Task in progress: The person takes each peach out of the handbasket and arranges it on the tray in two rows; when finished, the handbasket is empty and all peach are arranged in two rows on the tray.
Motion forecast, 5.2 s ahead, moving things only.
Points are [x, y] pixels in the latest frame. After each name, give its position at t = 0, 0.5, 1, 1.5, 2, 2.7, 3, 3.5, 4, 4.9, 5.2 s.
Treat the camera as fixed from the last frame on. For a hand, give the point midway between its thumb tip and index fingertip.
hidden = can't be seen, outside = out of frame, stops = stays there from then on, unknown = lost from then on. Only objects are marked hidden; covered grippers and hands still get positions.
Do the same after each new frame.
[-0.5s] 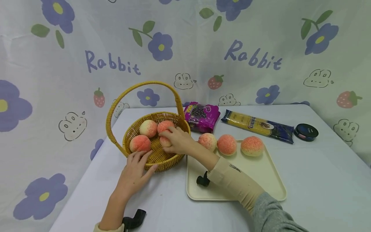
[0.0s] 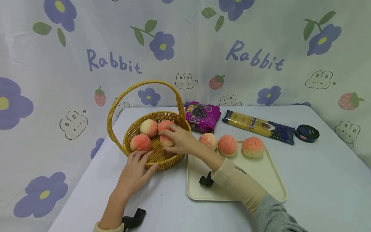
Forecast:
pink and yellow peach: [167, 140] [168, 140] [174, 142] [186, 144] [206, 147] [238, 150] [250, 153] [260, 159] [267, 165] [271, 173] [271, 173]
right hand: [157, 142] [158, 144] [163, 147] [175, 148] [195, 152] [228, 155] [239, 158] [250, 164] [256, 167] [262, 174] [260, 173]

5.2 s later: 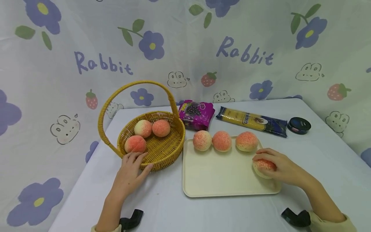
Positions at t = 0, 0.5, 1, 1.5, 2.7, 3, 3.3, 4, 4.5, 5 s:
right hand: [254, 167] [253, 159] [239, 159] [216, 159] [171, 141] [165, 137] [162, 134] [154, 134] stops

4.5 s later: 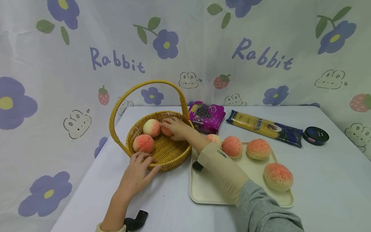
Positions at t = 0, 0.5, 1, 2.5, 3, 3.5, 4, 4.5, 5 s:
pink and yellow peach: [169, 128] [169, 129] [169, 130] [167, 132] [164, 134] [162, 139] [168, 144] [178, 150] [193, 153]
right hand: [161, 132] [162, 133] [161, 134] [157, 137] [154, 139] [152, 146] [158, 152] [168, 158] [183, 161]

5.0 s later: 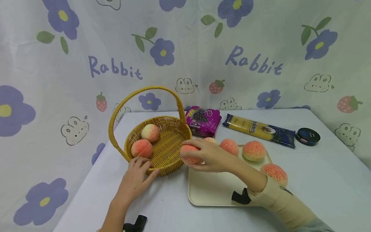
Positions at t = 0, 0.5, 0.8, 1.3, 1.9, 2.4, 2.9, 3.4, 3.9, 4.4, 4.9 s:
pink and yellow peach: [191, 155] [210, 156] [218, 158] [230, 163] [240, 166] [249, 171] [248, 176] [249, 177] [255, 189] [252, 184] [253, 185]
right hand: [181, 163] [201, 164] [208, 166] [221, 169] [231, 172] [238, 173] [239, 178] [241, 175] stops

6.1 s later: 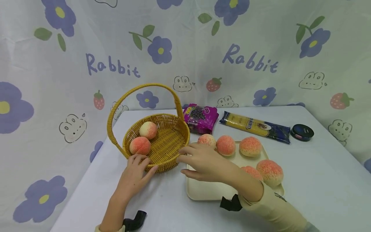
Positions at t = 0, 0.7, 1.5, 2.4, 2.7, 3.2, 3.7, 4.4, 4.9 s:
pink and yellow peach: [140, 146] [140, 146] [139, 146] [153, 144] [155, 142] [154, 153] [158, 154] stops
pale yellow and pink peach: [148, 130] [148, 130] [148, 130] [155, 129] [160, 128] stops
right hand: [175, 169] [154, 155] [134, 153] [156, 144] [161, 142] [148, 152] [149, 155] [149, 156] [150, 158]

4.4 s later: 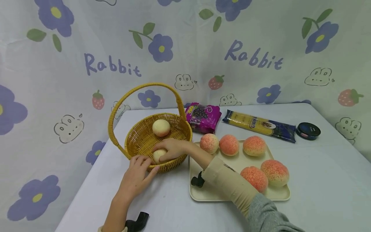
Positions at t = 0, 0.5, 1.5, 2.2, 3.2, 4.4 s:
pink and yellow peach: [161, 155] [162, 153] [164, 144] [175, 145] [209, 163] [226, 173]
right hand: [151, 157] [152, 158] [154, 151] [165, 153] [200, 173] [218, 184]

